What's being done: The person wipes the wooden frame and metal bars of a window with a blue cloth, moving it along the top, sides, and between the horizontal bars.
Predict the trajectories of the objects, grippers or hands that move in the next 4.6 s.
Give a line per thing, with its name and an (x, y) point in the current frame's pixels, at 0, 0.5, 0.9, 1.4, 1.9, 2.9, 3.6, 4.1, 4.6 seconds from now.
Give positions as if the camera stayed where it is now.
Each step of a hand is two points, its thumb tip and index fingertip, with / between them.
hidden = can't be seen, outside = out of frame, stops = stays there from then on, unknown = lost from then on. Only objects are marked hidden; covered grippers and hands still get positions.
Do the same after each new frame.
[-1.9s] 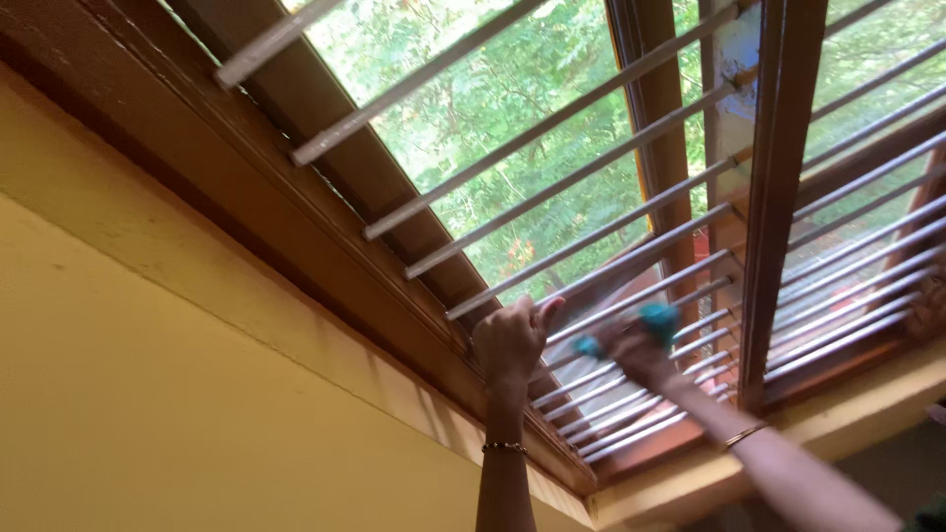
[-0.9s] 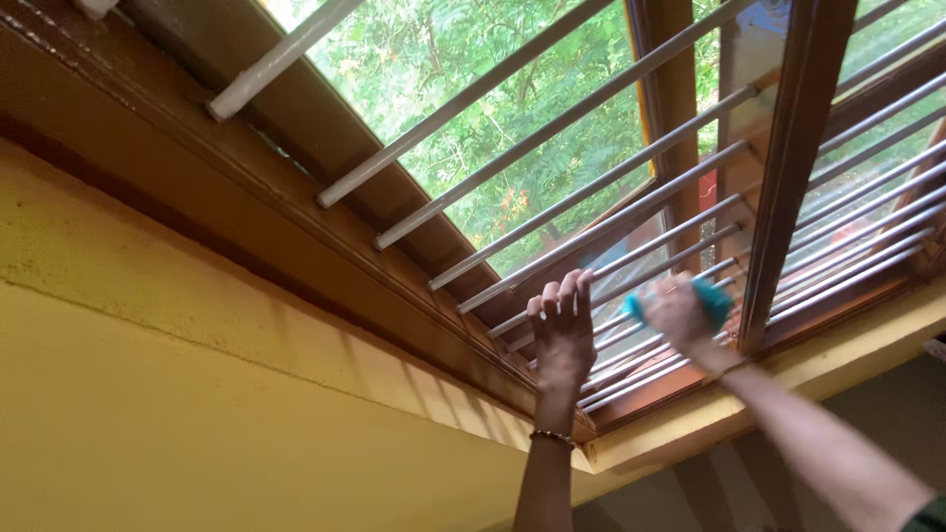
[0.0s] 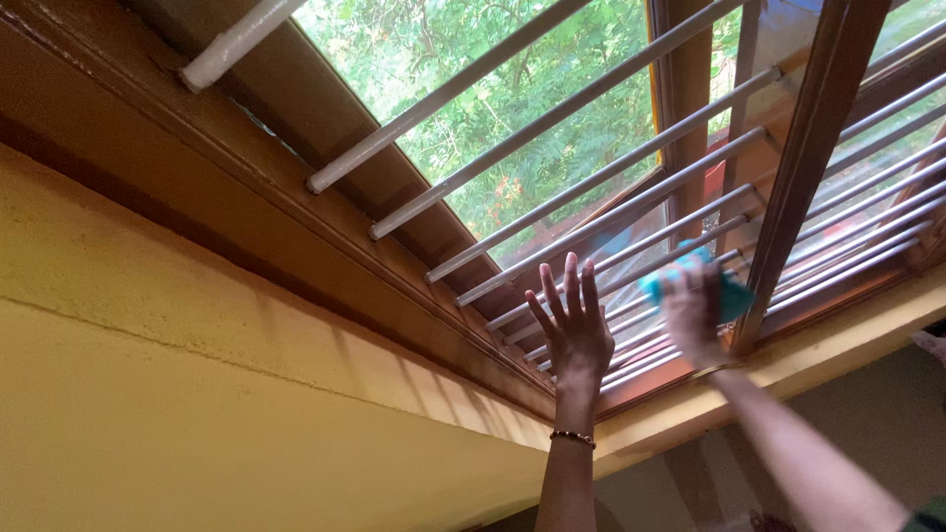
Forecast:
blue cloth: (701, 287) (649, 308) (704, 295) (614, 330) (672, 269) (712, 254) (578, 265) (705, 206) (518, 315)
left hand: (597, 299)/(582, 262) (574, 322)/(588, 265) (591, 336)/(604, 300) (573, 332)/(571, 311) (564, 325)/(562, 309) (587, 311)/(558, 297) (559, 252)/(540, 221) (562, 258)/(541, 225) (552, 279)/(563, 238)
right hand: (666, 292)/(660, 276) (627, 320)/(606, 307) (710, 316)/(694, 305) (610, 347)/(582, 323) (695, 277)/(680, 261) (729, 292)/(707, 260) (584, 279)/(579, 266) (714, 210)/(696, 192) (547, 331)/(537, 311)

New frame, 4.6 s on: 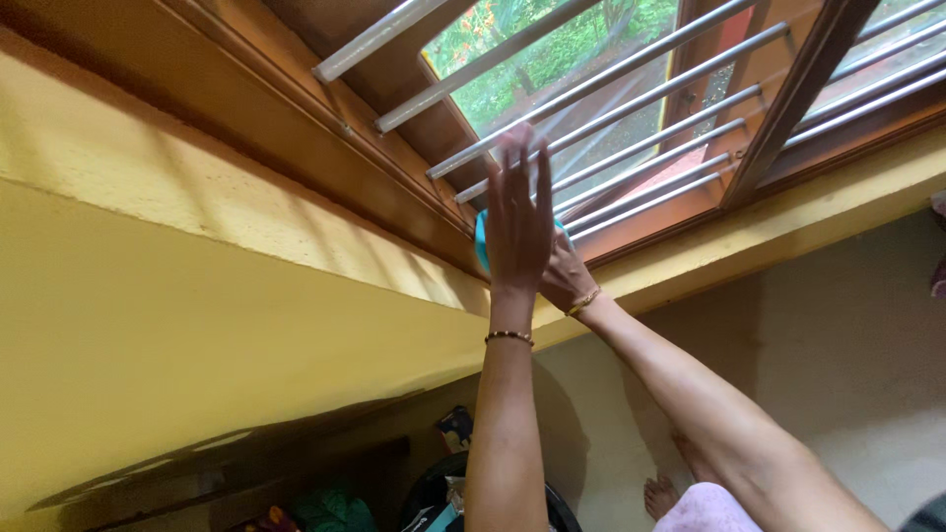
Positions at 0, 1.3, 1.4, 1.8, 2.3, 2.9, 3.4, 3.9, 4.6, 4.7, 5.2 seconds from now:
blue cloth: (488, 239) (563, 221) (564, 219) (622, 197) (569, 253) (675, 188) (661, 194) (566, 248) (556, 233) (579, 226) (612, 209)
left hand: (525, 196)/(536, 145) (554, 158)/(535, 170) (553, 158)/(534, 167) (546, 168)/(528, 177) (560, 187)/(546, 197) (551, 184)/(536, 194) (555, 187)/(540, 199) (553, 187)/(537, 197) (542, 178)/(525, 185) stops
right hand: (519, 259)/(508, 236) (502, 212)/(500, 195) (499, 214)/(496, 200) (602, 201)/(601, 197) (521, 248)/(518, 244) (630, 197)/(630, 185) (647, 207)/(641, 202) (539, 271)/(538, 274) (554, 252)/(551, 243) (589, 232)/(586, 229) (592, 225)/(593, 219)

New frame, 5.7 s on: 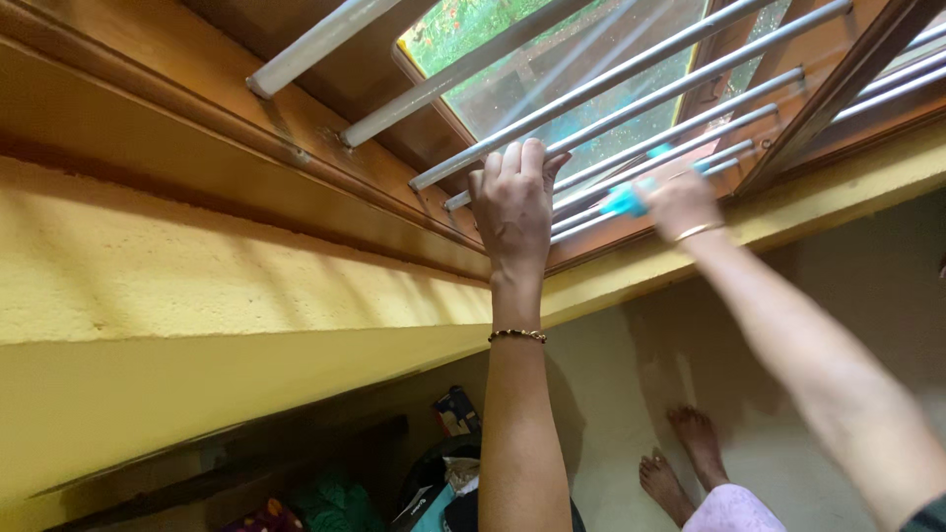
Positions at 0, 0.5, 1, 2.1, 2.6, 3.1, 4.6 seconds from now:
blue cloth: (639, 189) (578, 230) (716, 151) (672, 192) (593, 246) (707, 182) (580, 262)
left hand: (567, 152)/(541, 159) (564, 147)/(540, 151) (564, 152)/(536, 155) (578, 182)/(548, 127) (583, 181)/(554, 125) (577, 184)/(544, 129) (572, 191)/(548, 138)
right hand: (643, 187)/(647, 185) (544, 223)/(554, 203) (736, 155)/(719, 150) (680, 184)/(677, 182) (542, 248)/(536, 225) (695, 181)/(695, 159) (552, 282)/(536, 269)

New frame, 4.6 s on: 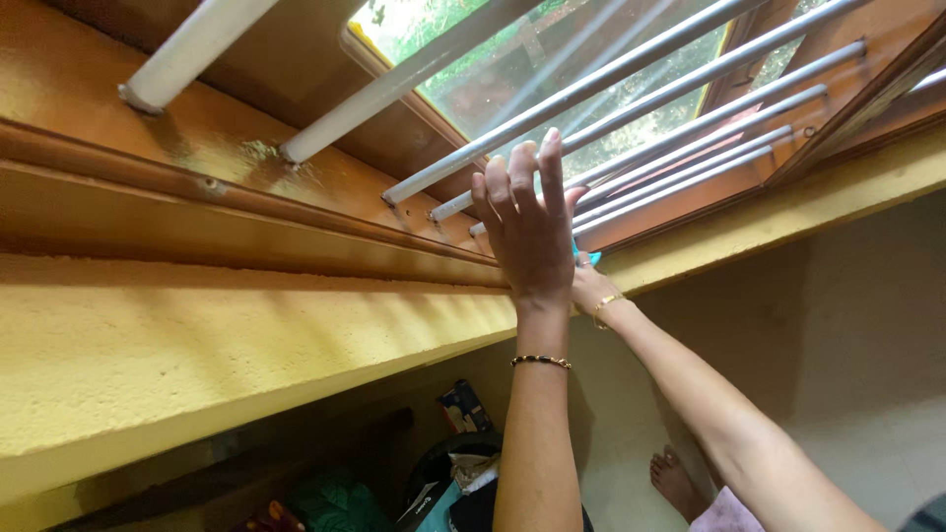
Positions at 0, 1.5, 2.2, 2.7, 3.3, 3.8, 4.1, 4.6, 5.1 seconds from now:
blue cloth: (588, 257) (462, 232) (396, 198) (173, 133) hidden hidden hidden hidden outside
left hand: (579, 189)/(551, 133) (376, 325)/(315, 256) (352, 322)/(270, 271) (378, 287)/(285, 267) (285, 183)/(156, 142) (282, 150)/(149, 127) (297, 159)/(168, 134) (254, 83)/outside outside
right hand: (558, 277)/(541, 263) (433, 231)/(431, 235) (439, 284)/(401, 280) (273, 218)/(200, 212) unknown

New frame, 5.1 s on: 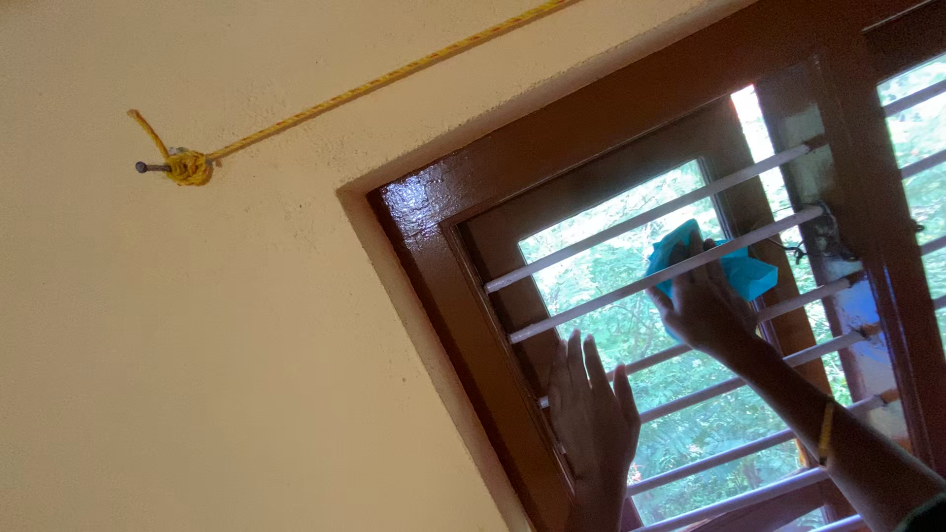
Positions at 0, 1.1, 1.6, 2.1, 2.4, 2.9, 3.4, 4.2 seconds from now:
blue cloth: (707, 266) (635, 243) (677, 232) (656, 270) (630, 254) (628, 246) (677, 221) (692, 266)
left hand: (619, 368)/(584, 341) (577, 320)/(535, 283) (611, 332)/(531, 287) (602, 330)/(528, 288) (610, 335)/(534, 293) (606, 335)/(536, 287) (607, 328)/(533, 284) (614, 337)/(544, 282)
right hand: (653, 294)/(667, 254) (583, 251)/(618, 212) (604, 239)/(635, 206) (629, 301)/(605, 274) (612, 276)/(609, 243) (588, 277)/(583, 255) (617, 266)/(612, 241) (664, 286)/(658, 255)

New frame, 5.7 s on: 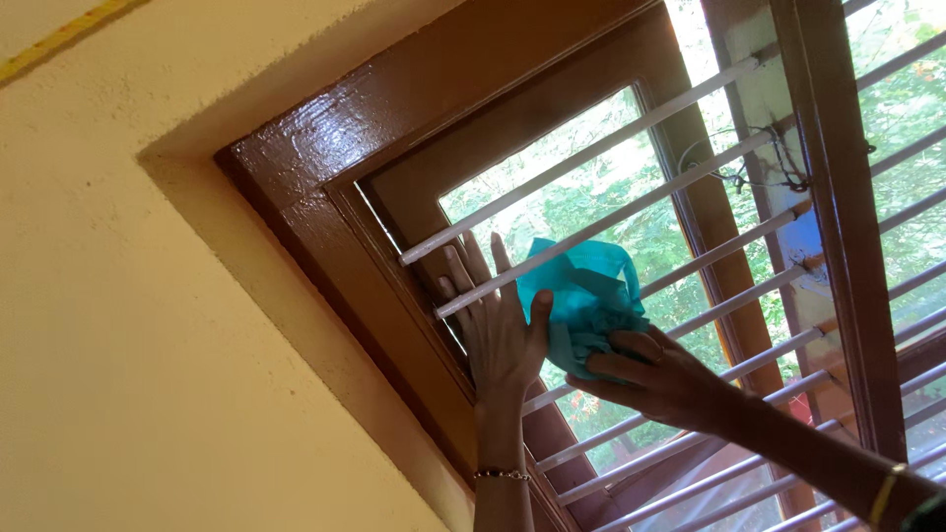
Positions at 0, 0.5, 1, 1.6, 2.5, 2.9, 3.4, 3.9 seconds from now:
blue cloth: (582, 301) (646, 268) (578, 268) (563, 298) (569, 298) (666, 291) (601, 317) (618, 401)
right hand: (605, 393)/(572, 377) (663, 302)/(641, 259) (603, 298)/(578, 282) (594, 343)/(545, 344) (556, 362)/(549, 344) (622, 308)/(627, 278) (563, 388)/(588, 354) (610, 465)/(594, 438)

